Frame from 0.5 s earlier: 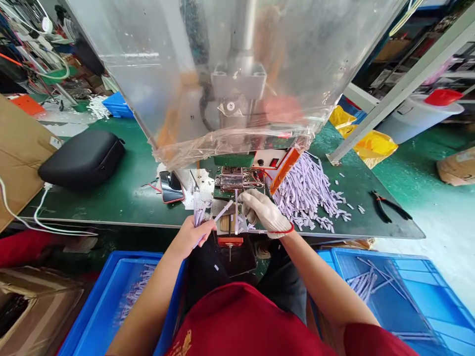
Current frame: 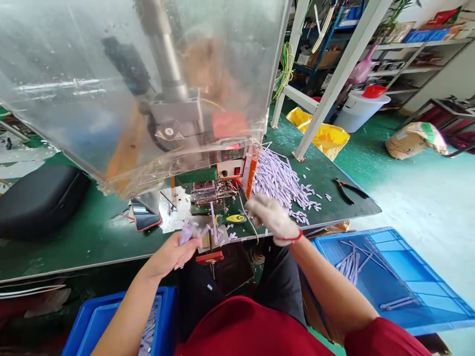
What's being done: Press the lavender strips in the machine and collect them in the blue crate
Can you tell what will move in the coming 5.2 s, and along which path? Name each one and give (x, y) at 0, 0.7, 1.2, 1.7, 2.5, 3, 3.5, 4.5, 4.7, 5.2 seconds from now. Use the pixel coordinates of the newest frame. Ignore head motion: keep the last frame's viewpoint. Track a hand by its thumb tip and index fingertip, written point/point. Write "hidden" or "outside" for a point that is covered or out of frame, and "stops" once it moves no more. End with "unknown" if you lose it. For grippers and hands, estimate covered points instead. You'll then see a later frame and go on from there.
bundle of lavender strips: (186, 237) (193, 218) (177, 235) (167, 242) (189, 243) (184, 223) (192, 222) (165, 242) (173, 238) (178, 237)
lavender strip: (214, 222) (203, 220) (190, 239) (181, 248) hidden hidden hidden hidden hidden hidden
lavender strip: hidden hidden (229, 226) (215, 221) (212, 224) (214, 223) (203, 225) (181, 243) (192, 235) hidden
lavender strip: hidden hidden hidden hidden hidden hidden (279, 176) (216, 225) stops
left hand: (199, 238)/(198, 246) (207, 214)/(205, 224) (192, 233)/(192, 245) (183, 240)/(185, 252) (205, 242)/(202, 248) (198, 222)/(193, 233) (207, 219)/(205, 229) (182, 238)/(183, 253) (190, 241)/(188, 252) (195, 237)/(193, 242)
right hand: (249, 204)/(249, 209) (261, 187)/(264, 190) (224, 221)/(230, 235) (207, 216)/(212, 229) (209, 222)/(215, 230) (272, 177)/(275, 180) (276, 181)/(277, 182) (210, 214)/(217, 216) (210, 210)/(213, 216) (255, 193)/(256, 198)

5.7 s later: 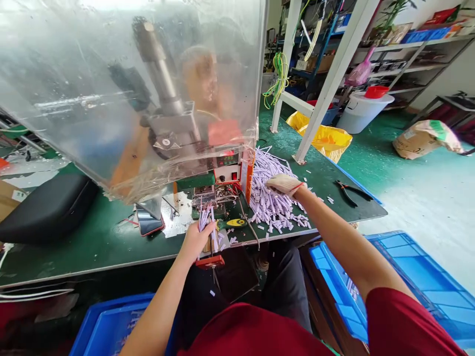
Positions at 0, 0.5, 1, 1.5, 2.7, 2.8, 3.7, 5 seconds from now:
bundle of lavender strips: (204, 221) (178, 233) (163, 245) (167, 248) (199, 223) (193, 226) (164, 247) (189, 230)
lavender strip: (214, 227) (190, 231) (175, 248) (180, 247) hidden hidden hidden hidden
lavender strip: hidden (238, 231) (213, 226) (212, 228) (209, 228) (204, 228) (180, 251) hidden
left hand: (214, 221)/(212, 229) (192, 228)/(192, 239) (179, 243)/(181, 256) (184, 245)/(184, 258) (211, 224)/(208, 233) (206, 226)/(204, 234) (182, 247)/(183, 264) (200, 232)/(195, 242)
right hand: (266, 185)/(271, 191) (235, 222)/(241, 235) (210, 217)/(213, 228) (209, 213)/(215, 224) (272, 172)/(274, 175) unknown

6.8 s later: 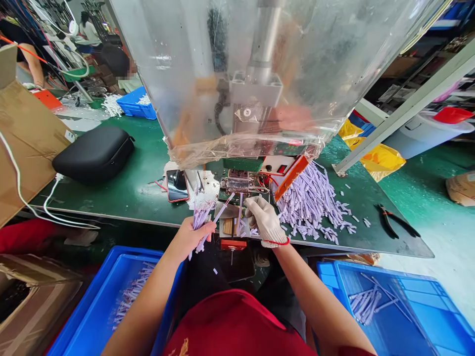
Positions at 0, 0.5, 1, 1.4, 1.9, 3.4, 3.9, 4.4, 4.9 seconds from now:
bundle of lavender strips: (200, 218) (223, 211) (229, 206) (222, 222) (201, 253) hidden hidden hidden hidden
lavender strip: (240, 214) (237, 216) (236, 220) (236, 223) (222, 247) hidden hidden hidden hidden
left hand: (216, 221)/(211, 233) (231, 225)/(224, 234) (236, 216)/(231, 221) (231, 231)/(221, 240) (213, 259)/(206, 267) unknown

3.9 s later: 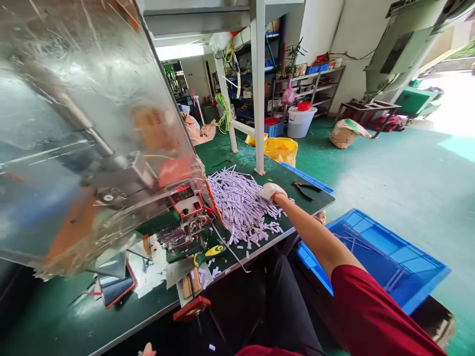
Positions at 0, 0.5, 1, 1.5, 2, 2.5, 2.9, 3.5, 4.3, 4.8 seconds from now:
lavender strip: hidden hidden (203, 262) (193, 263) (192, 265) (193, 267) (191, 267) (177, 280) (152, 328) (179, 294)
lavender strip: hidden hidden hidden hidden hidden hidden hidden (243, 250) (209, 253) (199, 261)
right hand: (259, 197)/(263, 196) (252, 201)/(256, 209) (190, 251)/(195, 263) (183, 253)/(187, 264) (183, 252)/(186, 263) (226, 229)/(228, 235) (262, 199)/(265, 200) (221, 231)/(221, 234) (182, 253)/(189, 259) (188, 286)/(194, 291)

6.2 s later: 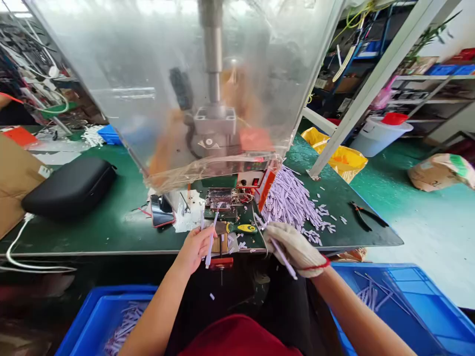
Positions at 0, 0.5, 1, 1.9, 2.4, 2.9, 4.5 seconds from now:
lavender strip: (203, 222) (164, 246) (177, 237) hidden hidden hidden hidden
lavender strip: (212, 239) (178, 258) (197, 241) hidden hidden hidden hidden
lavender strip: (278, 248) (227, 229) (225, 230) (227, 229) (225, 230) (212, 235) (208, 243)
lavender strip: hidden hidden hidden hidden (303, 177) (300, 189) (221, 229)
left hand: (216, 227)/(214, 238) (178, 243)/(177, 256) (193, 243)/(190, 255) (214, 229)/(205, 242) (229, 220)/(217, 231) (215, 227)/(203, 240) (205, 247)/(201, 252)
right hand: (266, 223)/(267, 237) (223, 217)/(225, 227) (225, 212)/(228, 222) (296, 192)/(295, 196) (305, 187)/(303, 187) (294, 193)/(293, 195) (219, 232)/(221, 238)

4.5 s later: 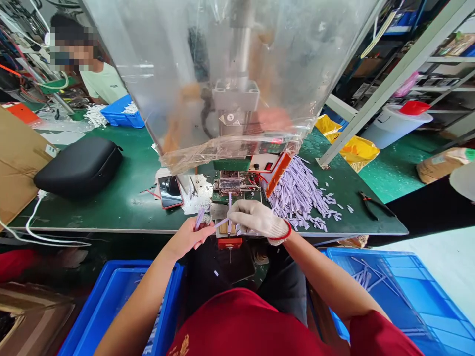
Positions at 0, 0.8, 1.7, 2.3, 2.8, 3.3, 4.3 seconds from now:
lavender strip: (230, 213) (231, 214) (199, 235) (195, 238) (198, 230) hidden hidden
lavender strip: hidden hidden (251, 222) (229, 209) (231, 213) (231, 212) (220, 216)
left hand: (215, 228)/(211, 232) (233, 206)/(223, 218) (200, 223)/(202, 220) (196, 226)/(199, 228) (202, 223)/(204, 227) (226, 231)/(220, 234) (224, 208)/(221, 217)
right hand: (230, 214)/(232, 220) (316, 185)/(317, 189) (248, 212)/(249, 224) (228, 201)/(226, 211) (228, 200)/(227, 212) (233, 220)/(235, 229) unknown

